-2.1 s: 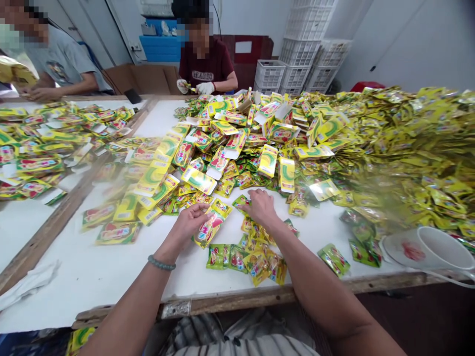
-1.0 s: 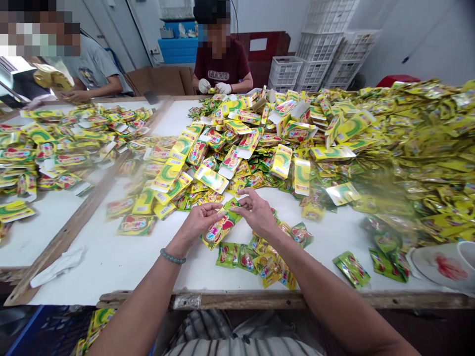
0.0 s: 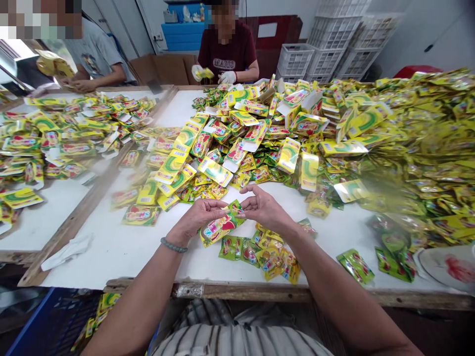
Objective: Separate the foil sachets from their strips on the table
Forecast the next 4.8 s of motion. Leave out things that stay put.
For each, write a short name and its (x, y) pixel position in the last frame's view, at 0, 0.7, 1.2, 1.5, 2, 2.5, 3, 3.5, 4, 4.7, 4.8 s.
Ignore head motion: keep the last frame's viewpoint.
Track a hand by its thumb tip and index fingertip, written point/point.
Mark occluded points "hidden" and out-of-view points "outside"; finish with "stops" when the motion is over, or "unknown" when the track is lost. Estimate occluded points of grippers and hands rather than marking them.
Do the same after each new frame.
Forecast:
yellow snack carton: (218, 227) (226, 217) hidden hidden hidden hidden hidden hidden hidden hidden hidden
green foil sachet: (232, 247) (232, 247) (229, 246) (240, 218) (245, 216) stops
green foil sachet: hidden hidden hidden hidden (226, 210) (215, 231) stops
left hand: (230, 214)/(231, 209) (240, 225)/(241, 219) (112, 170)/(96, 159) (194, 199)/(196, 196) (230, 203)/(225, 202) (220, 208)/(227, 196) (237, 208)/(230, 206) (234, 204)/(228, 199) (239, 207)/(232, 203) (232, 197)/(224, 200) (230, 197)/(224, 199)
right hand: (238, 217)/(240, 197) (228, 216)/(229, 195) (227, 250)/(229, 235) (237, 218)/(237, 213) (247, 205)/(242, 199) (239, 203)/(230, 202) (235, 203)/(239, 199) (243, 193)/(250, 199) (243, 197)/(248, 200) (234, 206)/(238, 189) (233, 202)/(241, 187)

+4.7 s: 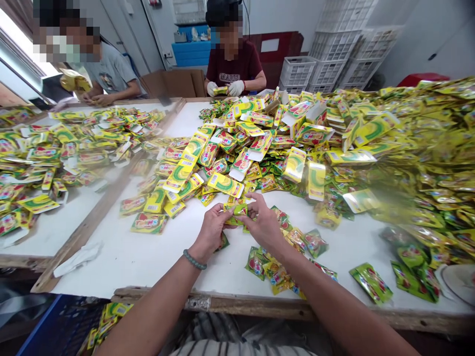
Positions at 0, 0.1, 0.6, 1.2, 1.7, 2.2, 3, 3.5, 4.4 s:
yellow foil sachets: (235, 213) (234, 212) (238, 210) (238, 211) (260, 202) (257, 203) (260, 200) (253, 205) hidden
yellow snack carton: (226, 185) (226, 185) (226, 185) (226, 185) (234, 187) (227, 190) (241, 213) (242, 215) hidden
left hand: (239, 206)/(231, 209) (238, 206)/(231, 208) (238, 206)/(235, 211) (240, 210)/(235, 209) (228, 196)/(238, 175) (222, 196)/(219, 188) (246, 212)/(244, 207) (247, 212)/(244, 203) unknown
right hand: (242, 215)/(245, 198) (240, 211)/(248, 196) (243, 205)/(251, 210) (241, 207)/(245, 208) (256, 200)/(255, 199) (255, 203)/(255, 201) (256, 201)/(258, 197) (255, 206)/(253, 206) (248, 227)/(256, 218)

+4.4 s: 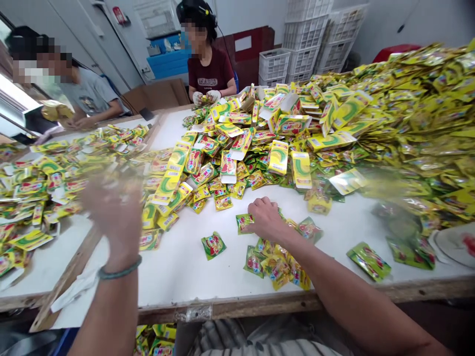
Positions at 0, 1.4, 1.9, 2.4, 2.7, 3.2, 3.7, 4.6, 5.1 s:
green foil sachet: (245, 223) (242, 206) (236, 207) (249, 194) (249, 204) (242, 200) (237, 205) hidden hidden
green foil sachet: (213, 245) (213, 245) (213, 245) (213, 245) (213, 245) (213, 245) (213, 245) (213, 245) (234, 220)
yellow snack carton: hidden (177, 192) (221, 206) (227, 215) (230, 220) (228, 218) (228, 218) hidden hidden
yellow snack carton: (148, 240) (148, 240) (148, 240) (148, 240) (148, 240) (148, 240) (148, 240) (148, 240) (203, 242)
right hand: (242, 227)/(249, 216) (238, 208)/(239, 207) (236, 215)/(232, 211) (244, 197)/(245, 193) (244, 205)/(245, 205) (240, 201)/(251, 206) (238, 204)/(238, 210) (215, 245)/(204, 230) (233, 219)/(232, 220)

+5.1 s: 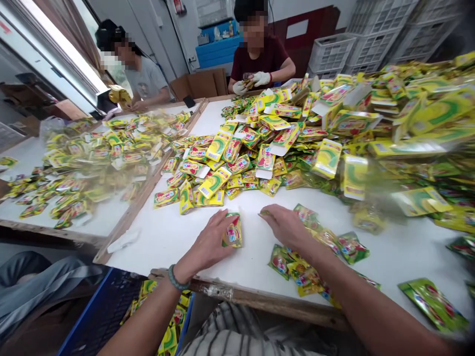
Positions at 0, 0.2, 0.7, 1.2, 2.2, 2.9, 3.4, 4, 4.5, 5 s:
green foil sachet: (265, 216) (278, 212) (279, 210) (282, 202) (270, 204) (270, 204) (270, 205) hidden hidden hidden
yellow snack carton: (232, 229) (242, 224) (255, 220) (268, 216) (260, 220) (259, 219) (258, 221) (264, 228) stops
yellow foil sachet: hidden hidden hidden hidden hidden (300, 224) (285, 197) (281, 216) (282, 215) (279, 212)
left hand: (233, 246)/(235, 216) (239, 223)/(230, 206) (256, 231)/(243, 223) (270, 215)/(266, 203) (262, 216)/(258, 204) (261, 216)/(256, 204) (264, 217)/(259, 205) (269, 224)/(267, 211) (269, 226)/(266, 210) (271, 223)/(267, 208)
right hand: (262, 214)/(260, 215) (275, 208)/(276, 213) (275, 209)/(272, 207) (279, 198)/(280, 202) (288, 216)/(300, 214) (295, 221)/(309, 221) (286, 199)/(289, 197) (289, 211)/(276, 211) (279, 214)/(284, 215) (276, 211)/(277, 202)

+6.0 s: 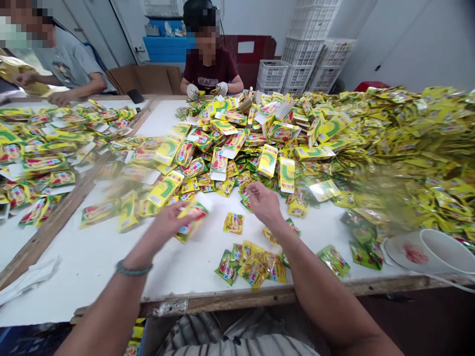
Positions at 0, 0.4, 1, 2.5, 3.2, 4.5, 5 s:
green foil sachet: (246, 197) (241, 198) (244, 193) (230, 201) (244, 194) hidden hidden
yellow snack carton: (165, 188) (165, 188) (165, 188) (171, 185) (221, 205) (220, 212) (206, 197)
right hand: (246, 195)/(243, 191) (242, 201)/(237, 199) (242, 193)/(243, 190) (228, 200)/(232, 204) (241, 193)/(238, 189) (226, 206)/(226, 210) (240, 191)/(236, 187)

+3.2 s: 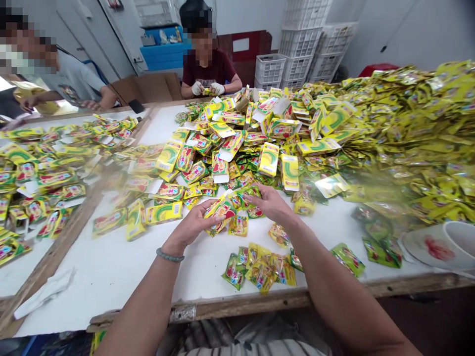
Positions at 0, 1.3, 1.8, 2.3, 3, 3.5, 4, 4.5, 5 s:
yellow snack carton: (223, 209) (223, 216) (207, 201) hidden hidden hidden hidden hidden hidden
yellow foil sachet: (238, 225) (238, 225) (238, 225) (238, 225) (227, 224) (234, 209) (230, 211) hidden hidden
green foil sachet: (255, 210) (255, 210) (255, 210) (252, 209) (233, 214) (236, 203) stops
yellow snack carton: (135, 220) (135, 220) (135, 220) (135, 220) (135, 220) (119, 212) (165, 213) (218, 223) (220, 226)
left hand: (225, 218)/(228, 204) (233, 218)/(234, 205) (212, 199)/(210, 194) (197, 200)/(187, 202) (232, 215)/(226, 213) (152, 203)/(125, 202) (169, 212)/(169, 210) (220, 220)/(223, 214) (227, 222)/(229, 216)
right hand: (242, 195)/(240, 191) (229, 209)/(229, 213) (241, 193)/(238, 190) (251, 210)/(257, 198) (234, 215)/(236, 214) (234, 202)/(238, 195) (233, 203)/(231, 196) (237, 202)/(235, 197) (232, 202)/(238, 198)

